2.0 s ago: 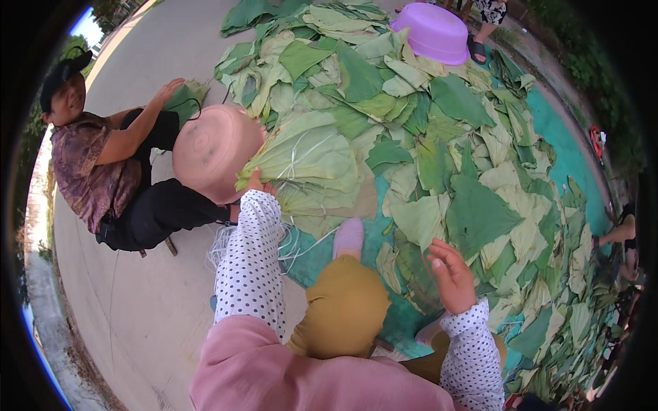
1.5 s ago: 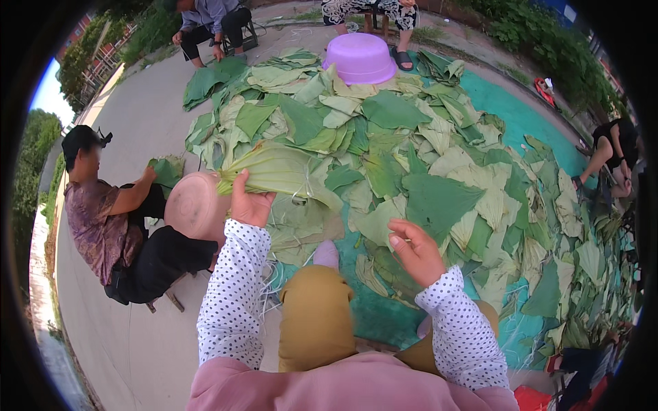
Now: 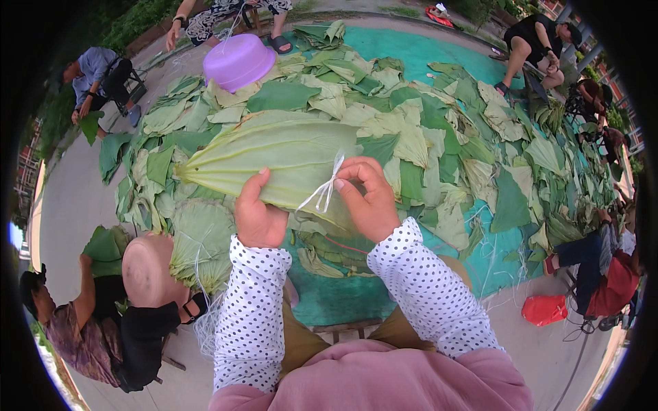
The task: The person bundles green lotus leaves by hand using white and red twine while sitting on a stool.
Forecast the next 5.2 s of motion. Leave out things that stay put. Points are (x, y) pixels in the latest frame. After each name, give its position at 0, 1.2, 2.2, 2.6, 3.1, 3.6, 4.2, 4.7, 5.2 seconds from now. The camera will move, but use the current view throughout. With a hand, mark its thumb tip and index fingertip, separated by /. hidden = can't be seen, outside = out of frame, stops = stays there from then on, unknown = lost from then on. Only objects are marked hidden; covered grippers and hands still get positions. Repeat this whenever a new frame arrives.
bundle of pale green lotus leaves: (276, 161) (259, 153) hidden hidden hidden hidden hidden hidden hidden
piece of white twine: (331, 183) (464, 178) (368, 172) (343, 172) (348, 174) (350, 180) (357, 176) (365, 176) (355, 184)
left hand: (263, 170)/(268, 154) (210, 168)/(216, 158) (365, 184)/(364, 164) (338, 178)/(343, 166) (332, 182)/(340, 170) (337, 185)/(344, 182) (342, 185)/(351, 187) unknown
right hand: (339, 185)/(342, 180) (510, 167)/(504, 164) (372, 171)/(370, 169) (361, 172)/(359, 168) (362, 166)/(358, 163) (358, 171)/(353, 161) (368, 161)/(359, 161) (384, 157)/(374, 160) (368, 162)/(356, 166)

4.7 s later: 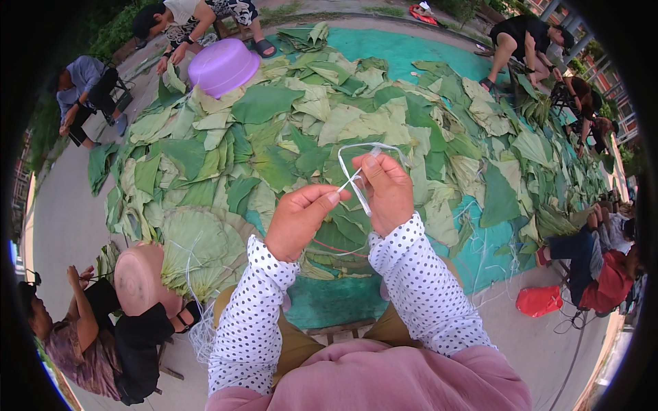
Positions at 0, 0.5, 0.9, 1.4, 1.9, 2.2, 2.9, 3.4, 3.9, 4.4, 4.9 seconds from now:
piece of white twine: (351, 179) (340, 188) (326, 189) (327, 187) (307, 184) (371, 203) (175, 350) (143, 387) hidden hidden hidden
right hand: (369, 159)/(358, 162) (353, 165)/(341, 169) (349, 174)/(339, 173) (360, 159)/(352, 165) (362, 157)/(348, 156) (394, 149)/(378, 148) (416, 143)/(407, 133) (387, 142)/(380, 132) (377, 163)/(368, 154) (368, 172)/(358, 163) (355, 182)/(344, 173)

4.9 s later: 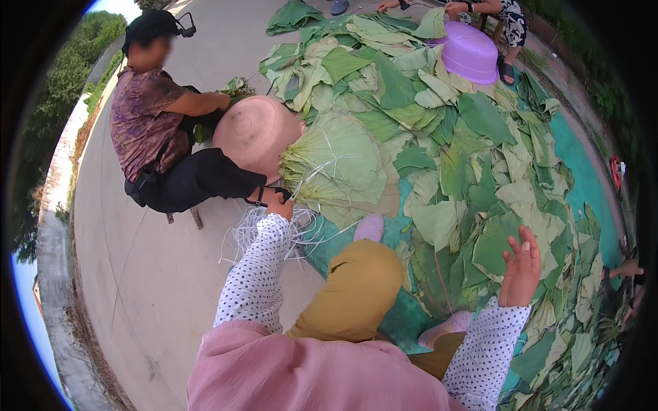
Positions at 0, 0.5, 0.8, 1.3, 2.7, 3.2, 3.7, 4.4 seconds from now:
bundle of pale green lotus leaves: (331, 159) (336, 156) (341, 158) (349, 145) (502, 180) (494, 179) (488, 170) (513, 192)
piece of white twine: (318, 167) (337, 160) (341, 159) (363, 145) (535, 210) (535, 216) (544, 228) (535, 231)
left hand: (292, 200)/(279, 195) (316, 172)/(297, 172) (313, 160)/(298, 172) (324, 136)/(325, 132) (501, 171)/(506, 175) (499, 173)/(500, 171) (482, 157)/(483, 153) (513, 188)/(516, 191)
right hand: (529, 244)/(526, 229) (522, 250)/(519, 237) (520, 257)/(518, 244) (508, 246)/(505, 233) (516, 231)/(529, 218) (531, 228)/(535, 222) (566, 247)/(564, 243) (536, 250)/(535, 235)

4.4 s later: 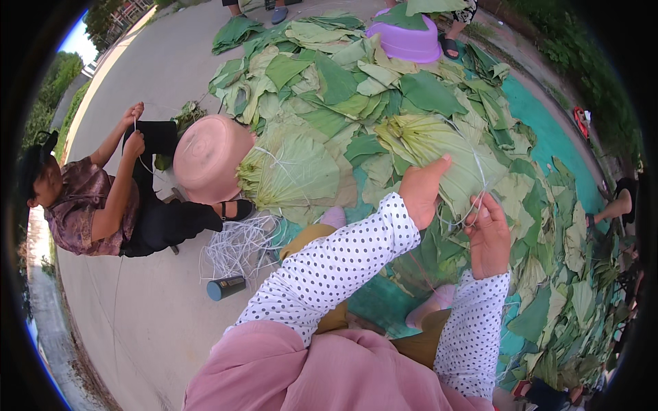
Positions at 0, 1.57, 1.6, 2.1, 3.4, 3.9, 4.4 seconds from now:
bundle of pale green lotus leaves: (447, 159) (479, 166) (482, 166) (472, 168) (471, 165) (481, 164) (436, 126)
piece of white twine: (480, 190) (475, 170) (474, 171) (514, 190) (515, 205) (499, 212) (486, 184)
left hand: (442, 155)/(449, 157) (444, 148)/(449, 154) (446, 150)/(451, 155) (435, 138)/(437, 144) (429, 137)/(430, 134) (446, 140)/(451, 138) (394, 109)/(399, 107)
right hand: (486, 208)/(482, 194) (465, 186)/(470, 177) (464, 186)/(470, 177) (520, 192)/(515, 189) (533, 220)/(527, 212) (503, 220)/(507, 207) (514, 237)/(506, 237)

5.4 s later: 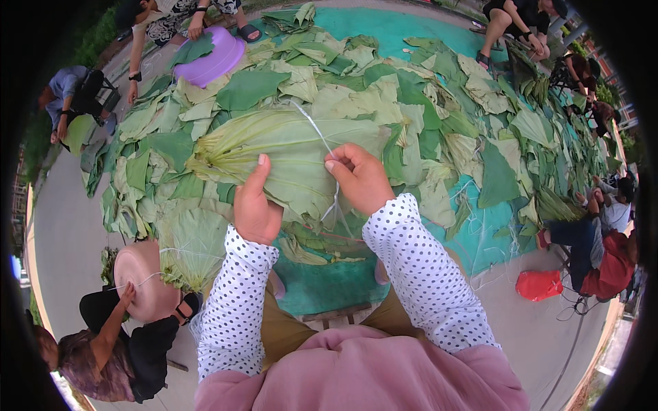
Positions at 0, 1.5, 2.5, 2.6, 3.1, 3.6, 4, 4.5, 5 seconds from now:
bundle of pale green lotus leaves: (288, 159) (357, 138) stops
piece of white twine: (329, 154) (351, 176) hidden hidden hidden hidden hidden hidden hidden
length of red twine: (344, 240) (344, 240) (340, 231) (335, 232) (313, 221) (330, 252) (371, 262) (351, 240) (375, 281)
left hand: (263, 157)/(277, 143) (300, 204)/(301, 193) (174, 280)/(169, 263) (193, 238)/(189, 213) (356, 258)/(347, 247) (237, 264)/(257, 255) (140, 256)/(178, 289) (92, 247)/(103, 262) (83, 247)/(90, 265)
right hand: (327, 164)/(329, 158) (405, 176)/(396, 169) (368, 233)/(370, 212) (361, 245)/(364, 222) (341, 230)/(343, 230) (444, 234)/(443, 233) (454, 249)/(456, 245) (492, 247)/(494, 245) (531, 267)/(534, 265)

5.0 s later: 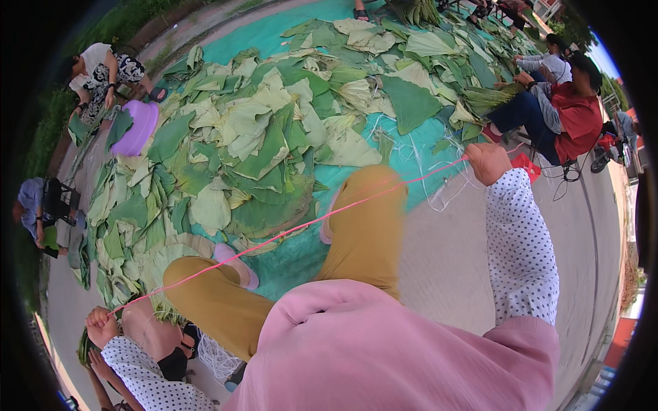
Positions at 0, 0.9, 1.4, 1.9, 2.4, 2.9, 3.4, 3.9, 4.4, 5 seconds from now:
length of red twine: (288, 232) (275, 183) (303, 174) (328, 233) (292, 202) (282, 188) (371, 244) (377, 241) (266, 213) (280, 154)
handful of loose lotus leaves: hidden hidden (261, 151) (274, 159) (221, 123) (205, 160) (236, 116) (236, 116) hidden hidden
bunch of loose green lotus leaves: hidden hidden hidden hidden (269, 107) (269, 107) (269, 107) (273, 111) (224, 68) (247, 147)
left hand: (84, 311)/(93, 322) (218, 167)/(235, 169) (248, 177)/(254, 187) (261, 174)/(241, 203) (203, 134)/(197, 130) (184, 150)/(168, 152) (292, 181)/(285, 144) (265, 143)/(263, 132) (201, 108)/(194, 105) (204, 159)/(188, 150)
right hand: (469, 157)/(472, 154) (426, 161)/(417, 124) (313, 174)/(316, 173) (320, 203)/(314, 194) (303, 193)/(301, 187) (299, 182)/(297, 178) (299, 228)/(287, 214) (296, 225)/(284, 208) (293, 204)/(285, 197) (297, 160)/(295, 157)

